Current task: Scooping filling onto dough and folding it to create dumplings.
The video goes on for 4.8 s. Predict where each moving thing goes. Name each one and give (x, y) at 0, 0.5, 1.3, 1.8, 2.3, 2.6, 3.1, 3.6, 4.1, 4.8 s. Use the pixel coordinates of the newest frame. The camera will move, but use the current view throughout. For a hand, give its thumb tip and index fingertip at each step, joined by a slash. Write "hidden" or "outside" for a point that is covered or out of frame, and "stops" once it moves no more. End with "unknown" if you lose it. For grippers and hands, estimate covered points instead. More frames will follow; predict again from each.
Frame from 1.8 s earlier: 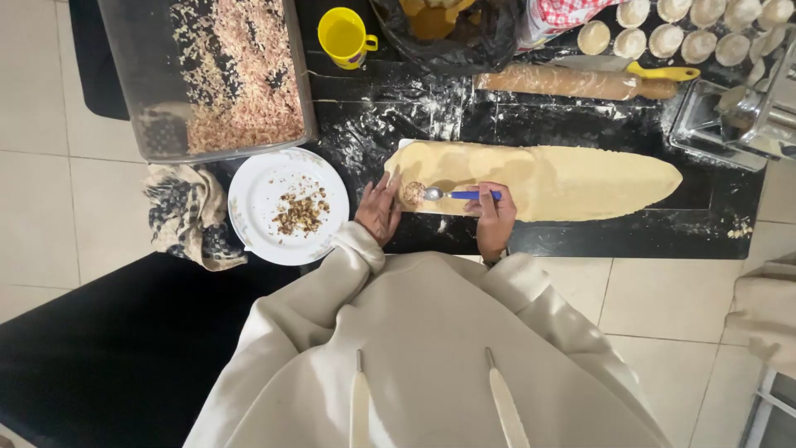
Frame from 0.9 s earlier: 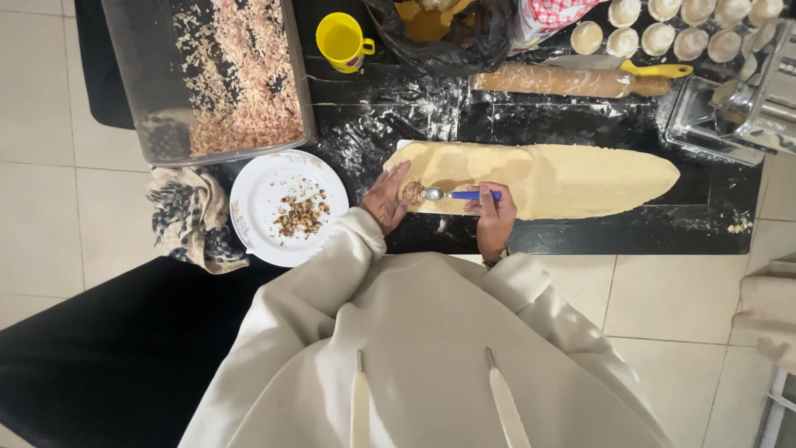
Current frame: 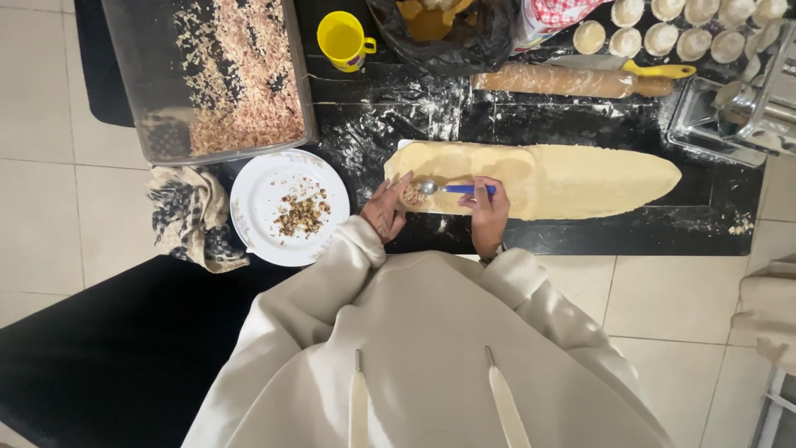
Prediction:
metal spoon with blue handle: (455, 188) (455, 189) (307, 130) stops
left hand: (396, 216)/(408, 174) (397, 216)/(400, 184) (385, 214)/(379, 182) (392, 203)/(389, 208) (412, 220)/(414, 197) (414, 221)/(415, 202) (417, 223)/(426, 199) (416, 224)/(425, 195) (411, 221)/(416, 195) (411, 223)/(416, 203)
right hand: (480, 183)/(476, 178) (481, 182)/(477, 176) (299, 140)/(300, 128) (449, 224)/(440, 203) (432, 226)/(427, 201) (428, 220)/(427, 196) (430, 224)/(429, 204) (429, 223)/(424, 203) (433, 212)/(431, 187) (428, 215)/(428, 193)

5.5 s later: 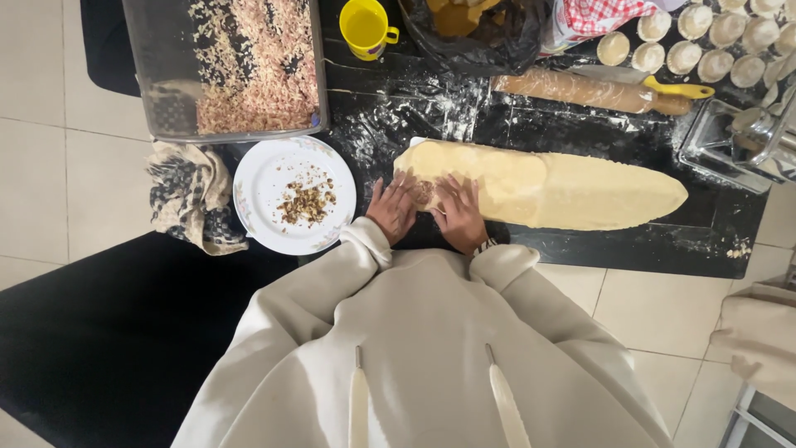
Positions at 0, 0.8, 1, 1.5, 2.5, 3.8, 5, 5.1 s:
right hand: (432, 209)/(437, 186) (426, 216)/(424, 188) (425, 216)/(424, 188) (428, 211)/(426, 191) (438, 206)/(439, 186) (434, 215)/(434, 204) (429, 212)/(428, 186) (429, 216)/(427, 191)

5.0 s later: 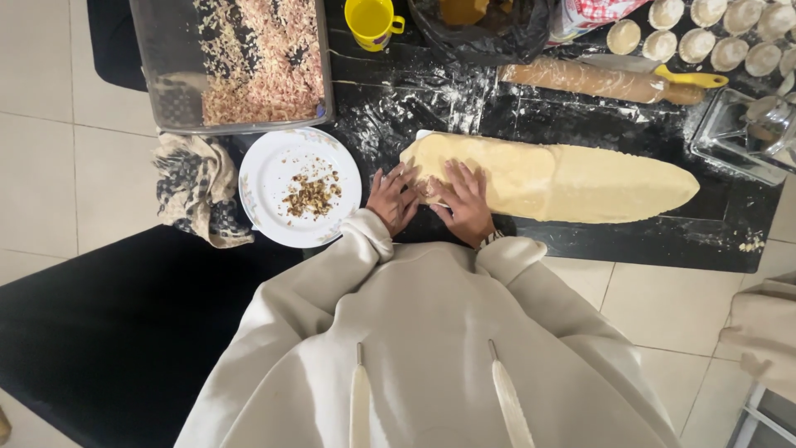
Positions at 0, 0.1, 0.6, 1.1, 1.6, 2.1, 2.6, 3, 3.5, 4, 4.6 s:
left hand: (415, 204)/(417, 194) (415, 204)/(418, 193) (421, 209)/(427, 196) (415, 206)/(423, 191) (427, 198)/(423, 179) (429, 197)/(430, 177) (420, 209)/(433, 189) (418, 209)/(429, 195) (410, 198)/(415, 182) (428, 177)/(412, 157) (421, 176)/(415, 171)
right hand: (432, 206)/(431, 180) (432, 211)/(430, 185) (438, 207)/(436, 190) (435, 214)/(434, 202) (437, 211)/(434, 198) (439, 210)/(436, 199) (443, 203)/(440, 186) (440, 205)/(436, 188) (445, 200)/(442, 186) (443, 190)/(442, 181) (449, 189)/(447, 180)

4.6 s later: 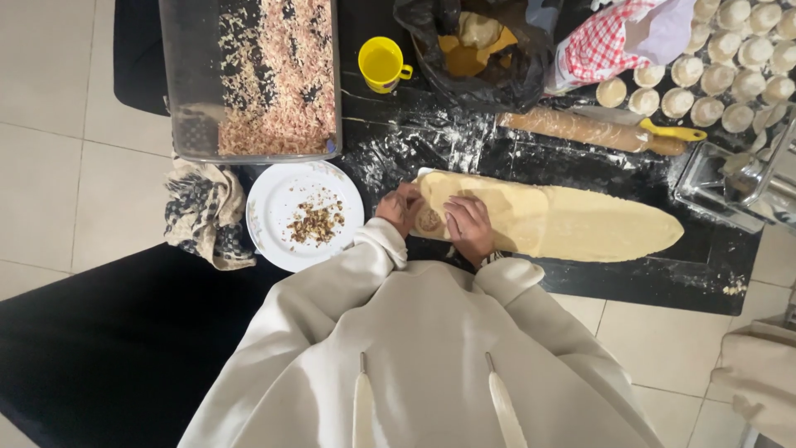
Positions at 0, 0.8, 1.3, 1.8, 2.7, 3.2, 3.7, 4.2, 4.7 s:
metal spoon with blue handle: (330, 146) (330, 146) (330, 146) (330, 146) hidden hidden (287, 128) (286, 145) (298, 136)
clear plastic tub of filling: (250, 71) (250, 71) (250, 71) (250, 71) (241, 44) (237, 36) (249, 39) (244, 43) (247, 53)
left hand: (422, 201)/(417, 195) (429, 223)/(431, 205) (416, 213)/(423, 191) (336, 182)/(334, 166) (180, 140)/(183, 127) (182, 146)/(183, 131) (192, 146)/(196, 133) (181, 153)/(191, 136) (195, 137)/(203, 122)
right hand: (449, 213)/(447, 205) (453, 214)/(452, 203) (454, 209)/(452, 199) (371, 149)/(365, 135) (280, 100)/(290, 103) (280, 116)/(291, 121) (276, 124)/(287, 127) (278, 143)/(280, 142) (291, 129)/(299, 134)

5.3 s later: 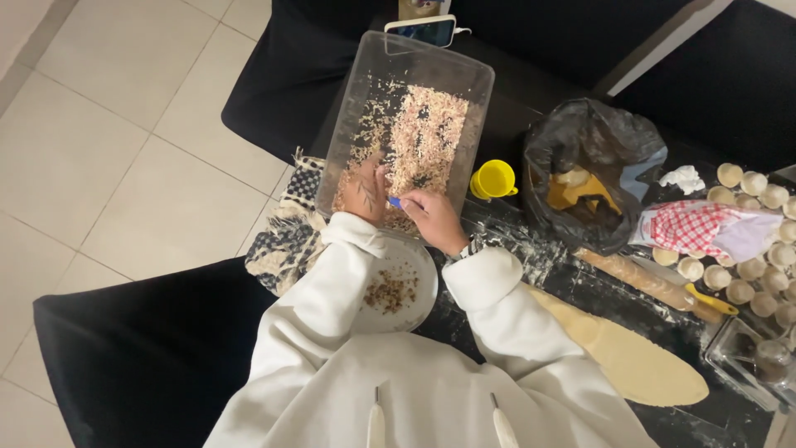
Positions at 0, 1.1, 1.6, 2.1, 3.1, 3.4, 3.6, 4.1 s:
metal spoon with blue handle: (393, 202) (426, 187) stops
left hand: (382, 167)/(381, 153) (386, 164)/(384, 164) (424, 185)/(406, 195) (426, 209)/(418, 178) (419, 204)/(403, 187) (417, 208)/(390, 168) (417, 202)/(406, 169) (413, 214)/(397, 167)
right hand: (403, 202)/(401, 200) (454, 181)/(442, 182) (452, 181)/(440, 183) (456, 183)/(444, 184) (456, 188)/(445, 188) (460, 188)/(448, 187) stops

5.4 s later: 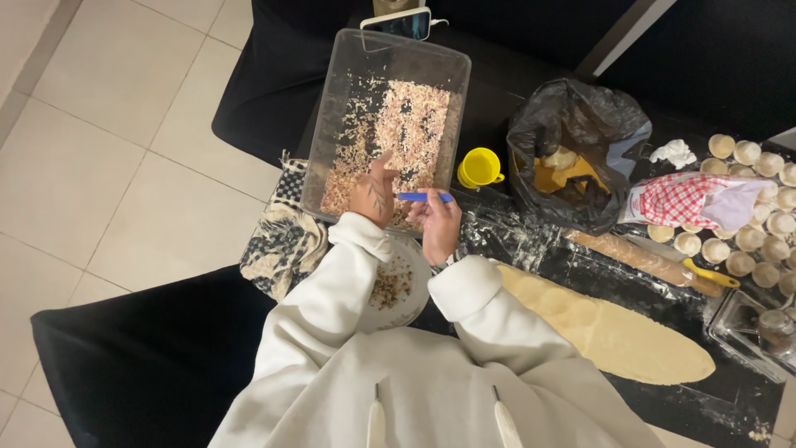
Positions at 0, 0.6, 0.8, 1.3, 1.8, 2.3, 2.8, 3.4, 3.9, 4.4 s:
metal spoon with blue handle: (409, 197) (423, 191) (425, 189) (436, 195) (522, 264) (496, 276) (493, 277) (496, 275) (497, 273) (504, 276)
left hand: (387, 173)/(387, 154) (375, 164)/(373, 142) (376, 171)/(376, 166) (381, 176)/(377, 159) (471, 234)/(476, 227) (491, 262)/(502, 240) (488, 264)/(495, 243) (489, 266)/(496, 242) (480, 264)/(492, 243) (480, 263)/(492, 242)
right hand: (434, 191)/(424, 191) (448, 188)/(438, 187) (451, 188)/(441, 186) (464, 194)/(451, 191) (551, 270)/(540, 265) (515, 283)/(507, 277) (513, 281)/(503, 276) (516, 279)/(507, 275) stops

